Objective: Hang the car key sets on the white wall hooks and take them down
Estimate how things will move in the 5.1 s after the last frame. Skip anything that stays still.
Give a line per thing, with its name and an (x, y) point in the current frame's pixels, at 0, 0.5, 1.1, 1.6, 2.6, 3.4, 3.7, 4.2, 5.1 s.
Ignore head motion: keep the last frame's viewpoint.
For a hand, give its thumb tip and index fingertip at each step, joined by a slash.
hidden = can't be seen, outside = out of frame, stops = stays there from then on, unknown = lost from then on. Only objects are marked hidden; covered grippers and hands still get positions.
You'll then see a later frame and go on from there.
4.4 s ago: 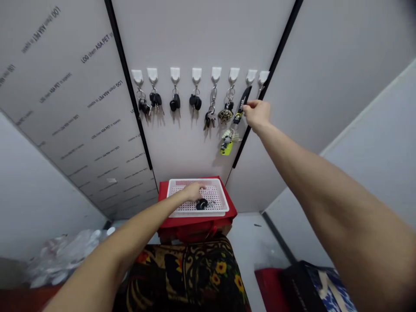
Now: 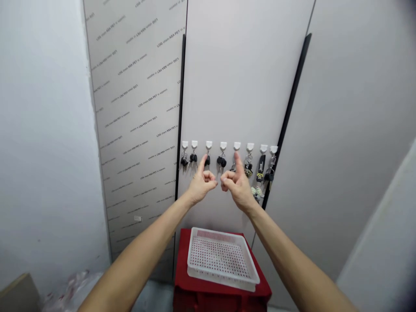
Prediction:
key set with two black heads: (221, 162) (221, 162) (221, 162) (221, 162) (221, 162) (221, 162) (221, 162) (223, 161) (226, 243)
key set with two black heads: (207, 161) (207, 161) (207, 161) (207, 161) (207, 161) (207, 161) (207, 161) (209, 160) (219, 242)
bunch of black-headed keys: (193, 159) (193, 159) (193, 154) (193, 157) (192, 148) (216, 244) (218, 236) (218, 236) hidden
ring of black and silver keys: (184, 161) (184, 161) (184, 155) (188, 160) (186, 156) (212, 248) (209, 250) (209, 250) hidden
left hand: (217, 185)/(206, 158) (183, 162)/(179, 156) (184, 152)/(182, 153) (190, 157)/(188, 158) (187, 156)/(186, 159) (208, 251)/(210, 251) (206, 211)/(206, 207) (210, 161)/(207, 159) (216, 245)/(218, 242)
right hand: (223, 182)/(234, 156) (196, 156)/(196, 154) (196, 148)/(195, 151) (200, 148)/(198, 151) (198, 149)/(198, 155) (222, 246)/(221, 252) (220, 226)/(219, 230) (223, 162)/(227, 160) (229, 245)/(227, 239)

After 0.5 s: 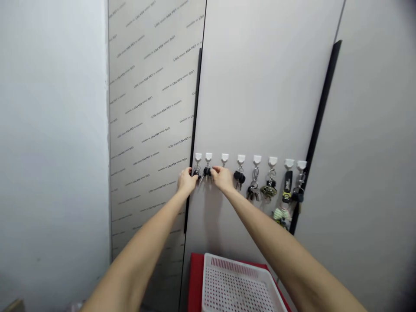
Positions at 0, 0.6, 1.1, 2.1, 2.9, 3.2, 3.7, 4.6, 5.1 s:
key set with two black heads: (239, 178) (239, 178) (239, 178) (239, 178) (239, 178) (239, 178) (241, 176) (249, 279) hidden
key set with two black heads: (221, 176) (221, 176) (221, 176) (221, 176) (221, 176) (221, 176) (225, 174) (239, 277) hidden
bunch of black-headed keys: (207, 172) (208, 167) (208, 171) (209, 162) (241, 286) (245, 278) (245, 278) hidden hidden
ring of black and silver keys: (197, 174) (198, 168) (202, 174) (201, 171) (233, 288) (231, 292) (231, 292) hidden hidden
left hand: (196, 176)/(192, 169) (198, 165)/(196, 166) (205, 171)/(202, 172) (202, 170)/(200, 173) (227, 290)/(229, 290) (224, 237)/(223, 231) (227, 176)/(223, 174) (237, 284)/(238, 278) (254, 214)/(246, 206)
right hand: (211, 170)/(211, 168) (211, 161)/(209, 164) (216, 161)/(213, 164) (214, 163)/(214, 169) (246, 286)/(244, 294) (242, 258)/(240, 263) (242, 177)/(247, 175) (253, 285)/(250, 274) (268, 210)/(268, 205)

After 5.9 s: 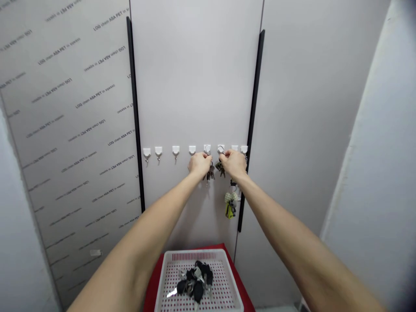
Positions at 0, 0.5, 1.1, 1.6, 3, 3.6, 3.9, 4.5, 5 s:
key set with black strap and neon green charm: (231, 198) (231, 198) (231, 198) (242, 189) (185, 278) (194, 289) stops
key set with black head and metal clip: (243, 173) (243, 173) (243, 173) (244, 171) (193, 265) hidden hidden hidden hidden
key set with black and yellow ornament: (220, 166) (209, 252) (219, 291) stops
key set with long silver clasp: (210, 169) (205, 247) hidden hidden hidden hidden hidden hidden hidden
left hand: (211, 158)/(210, 161) (204, 243)/(204, 247) (214, 240)/(214, 238) (241, 174)/(237, 176) (182, 260)/(188, 255) (177, 211)/(186, 232) (184, 183)/(196, 211) (193, 215)/(196, 244) (195, 266)/(194, 274)
right hand: (223, 156)/(223, 158) (213, 242)/(212, 244) (228, 226)/(223, 224) (243, 169)/(244, 168) (190, 269)/(188, 266) (193, 221)/(193, 243) (210, 185)/(204, 209) (208, 216)/(205, 240) (221, 285)/(214, 285)

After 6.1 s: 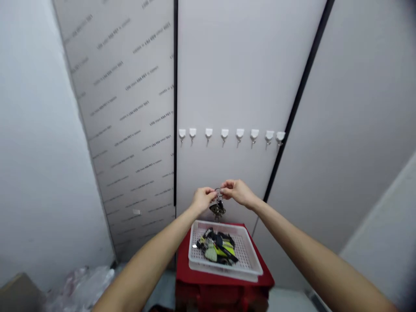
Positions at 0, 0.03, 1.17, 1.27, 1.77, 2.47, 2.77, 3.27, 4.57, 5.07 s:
key set with black strap and neon green charm: (219, 251) (219, 251) (219, 251) (219, 251) (219, 251) (221, 242) (228, 233) (230, 250) stops
key set with black and yellow ornament: (218, 205) (214, 199) (181, 154) stops
key set with long silver clasp: hidden hidden hidden hidden hidden hidden (206, 232) (211, 210) (193, 159) (191, 158)
left hand: (217, 193)/(217, 195) (213, 186)/(214, 189) (176, 153)/(176, 152) (179, 163)/(179, 162) (212, 244)/(218, 238) (206, 237)/(210, 232) (205, 230)/(207, 233) (212, 204)/(213, 207) (191, 164)/(192, 161) (189, 173)/(188, 167)
right hand: (220, 191)/(221, 190) (217, 185)/(218, 184) (194, 159)/(192, 157) (205, 182)/(202, 180) (231, 252)/(221, 241) (223, 224)/(225, 230) (235, 219)/(236, 224) (222, 215)/(219, 203) (191, 148)/(190, 154) (212, 229)/(209, 228)

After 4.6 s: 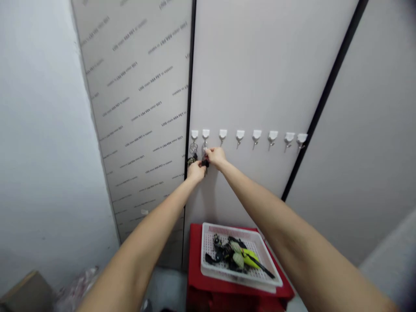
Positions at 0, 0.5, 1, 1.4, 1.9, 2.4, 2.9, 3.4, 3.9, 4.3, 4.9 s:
key set with black strap and neon green charm: (246, 258) (246, 258) (233, 250) (245, 236) (232, 183) (225, 177) (218, 170) stops
ring of black and silver keys: hidden hidden hidden hidden hidden hidden hidden hidden hidden (227, 250) (228, 223)
left hand: (204, 167)/(204, 163) (202, 176)/(200, 170) (213, 229)/(213, 222) (247, 234)/(247, 230) (231, 173)/(234, 176) (225, 169)/(228, 171) (221, 171)/(221, 171) (212, 212)/(211, 205) (225, 255)/(224, 255) (227, 251)/(228, 255) (231, 213)/(231, 216)
right hand: (204, 150)/(204, 156) (228, 237)/(225, 235) (222, 248)/(222, 250) (244, 212)/(242, 216) (228, 153)/(229, 159) (223, 151)/(223, 154) (231, 184)/(228, 179) (239, 251)/(232, 246) (241, 256)/(235, 255) (238, 254)/(232, 251) (237, 223)/(230, 221)

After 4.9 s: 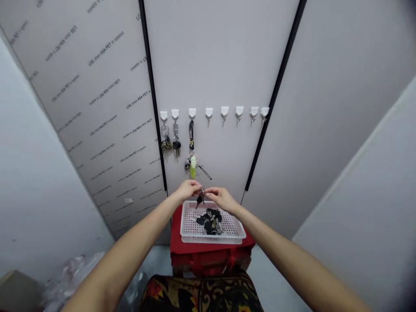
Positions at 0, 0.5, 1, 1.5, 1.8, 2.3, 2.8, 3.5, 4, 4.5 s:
key set with two black heads: hidden hidden hidden hidden hidden hidden (201, 214) (212, 194) (223, 133) (223, 133)
ring of black and silver keys: (200, 197) (207, 184) (213, 131) (208, 131) stops
left hand: (202, 187)/(201, 190) (202, 179)/(204, 179) (213, 141)/(212, 131) (209, 159)/(207, 148) (202, 216)/(205, 209) (201, 222)/(203, 220) (201, 207)/(201, 206) (209, 185)/(211, 184) (219, 146)/(221, 135) (214, 168)/(217, 161)
right hand: (206, 195)/(202, 195) (212, 179)/(210, 182) (217, 121)/(215, 123) (213, 127)/(212, 128) (218, 203)/(213, 202) (216, 218)/(214, 220) (205, 214)/(202, 215) (215, 188)/(216, 190) (228, 124)/(227, 125) (228, 127)/(227, 126)

